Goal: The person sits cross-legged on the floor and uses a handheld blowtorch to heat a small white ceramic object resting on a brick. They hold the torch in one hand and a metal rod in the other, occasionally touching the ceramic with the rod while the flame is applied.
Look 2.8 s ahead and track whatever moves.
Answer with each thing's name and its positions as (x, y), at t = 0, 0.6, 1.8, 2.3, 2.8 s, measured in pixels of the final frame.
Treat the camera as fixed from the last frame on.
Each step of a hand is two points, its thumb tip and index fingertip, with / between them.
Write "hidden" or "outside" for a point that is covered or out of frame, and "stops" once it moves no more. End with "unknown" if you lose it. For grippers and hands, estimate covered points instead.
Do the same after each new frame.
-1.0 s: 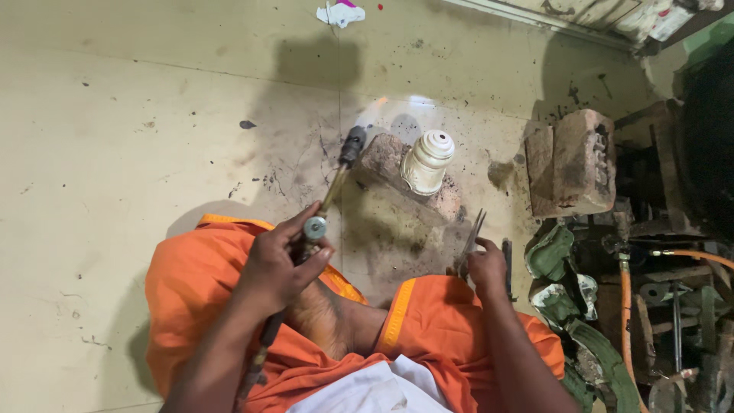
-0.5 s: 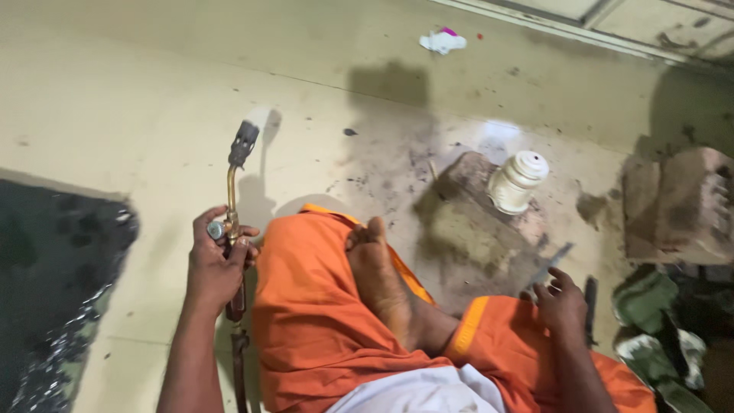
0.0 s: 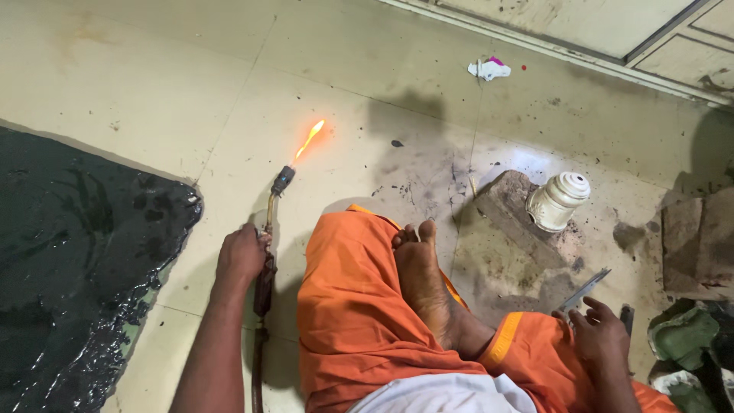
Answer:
brass gas blowtorch with hose: (268, 235) (221, 284) (272, 167) stops
left hand: (268, 232)/(258, 231) (220, 264)/(221, 267) (277, 244)/(219, 204) (260, 176)/(192, 139) (314, 152)/(294, 140)
right hand: (569, 306)/(587, 293) (582, 390)/(588, 369) (517, 268)/(524, 256) (588, 264)/(593, 250) outside

